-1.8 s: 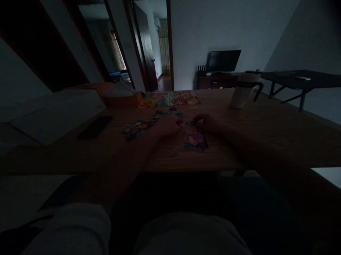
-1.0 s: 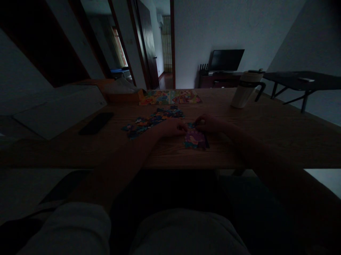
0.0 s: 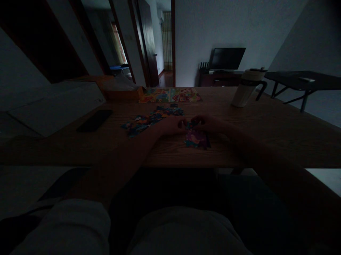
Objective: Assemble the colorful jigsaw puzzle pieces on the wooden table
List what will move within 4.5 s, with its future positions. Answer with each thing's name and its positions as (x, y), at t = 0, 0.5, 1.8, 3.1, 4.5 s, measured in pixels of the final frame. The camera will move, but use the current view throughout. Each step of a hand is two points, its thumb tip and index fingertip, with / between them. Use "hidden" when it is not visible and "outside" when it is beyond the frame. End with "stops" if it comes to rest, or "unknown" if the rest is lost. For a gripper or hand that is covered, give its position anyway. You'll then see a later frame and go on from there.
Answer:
blue multicolored puzzle piece: (188, 125) (189, 125) (187, 132) (186, 131) (185, 130)
left hand: (187, 133)/(186, 127) (187, 133)/(190, 123) (186, 139)/(186, 132) (186, 135)/(187, 135) (160, 114)/(161, 112)
right hand: (194, 128)/(191, 123) (195, 129)/(192, 122) (200, 148)/(193, 132) (200, 145)/(193, 130) (201, 128)/(200, 123)

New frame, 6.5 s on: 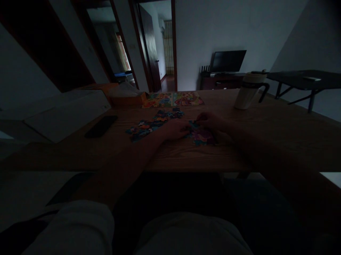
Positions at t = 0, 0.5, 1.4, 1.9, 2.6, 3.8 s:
teal puzzle piece: (193, 125) (199, 124) (195, 120) (191, 127) (188, 137) (189, 136)
left hand: (189, 132)/(193, 130) (191, 139)/(195, 131) (191, 128)/(191, 122) (188, 124)/(187, 120) (185, 138)/(191, 130) (191, 145)/(191, 135)

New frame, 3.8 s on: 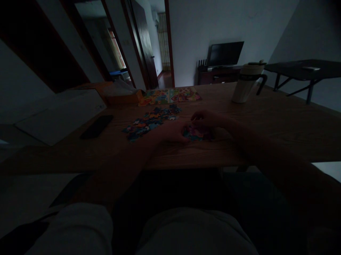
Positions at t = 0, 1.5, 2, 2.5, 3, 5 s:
right hand: (194, 123)/(191, 121) (194, 124)/(192, 122) (194, 125)/(191, 122) (193, 125)/(191, 123) (193, 125)/(191, 123) (202, 141)/(192, 129)

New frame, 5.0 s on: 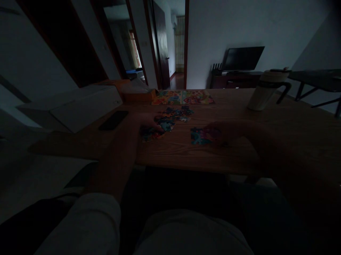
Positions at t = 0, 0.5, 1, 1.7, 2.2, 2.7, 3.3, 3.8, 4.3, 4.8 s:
partly assembled pink and teal puzzle section: (207, 135) (206, 132) (201, 140) stops
dark blue puzzle piece: hidden hidden hidden hidden hidden hidden (190, 118) (201, 117) (200, 121) (199, 124)
left hand: (164, 130)/(164, 115) (151, 119)/(148, 114) (156, 127)/(155, 121) (157, 117)/(158, 112) (165, 122)/(164, 116) (164, 121)/(166, 113) (188, 115)/(186, 113) (197, 120)/(195, 113) (196, 120)/(194, 118) (198, 129)/(197, 125)
right hand: (213, 145)/(203, 131) (210, 139)/(204, 129) (210, 139)/(204, 129) (210, 138)/(205, 131) (210, 139)/(204, 131) (211, 139)/(204, 130) (207, 123)/(203, 122) (202, 124)/(198, 124) (202, 122)/(202, 126) (202, 122)/(203, 126)

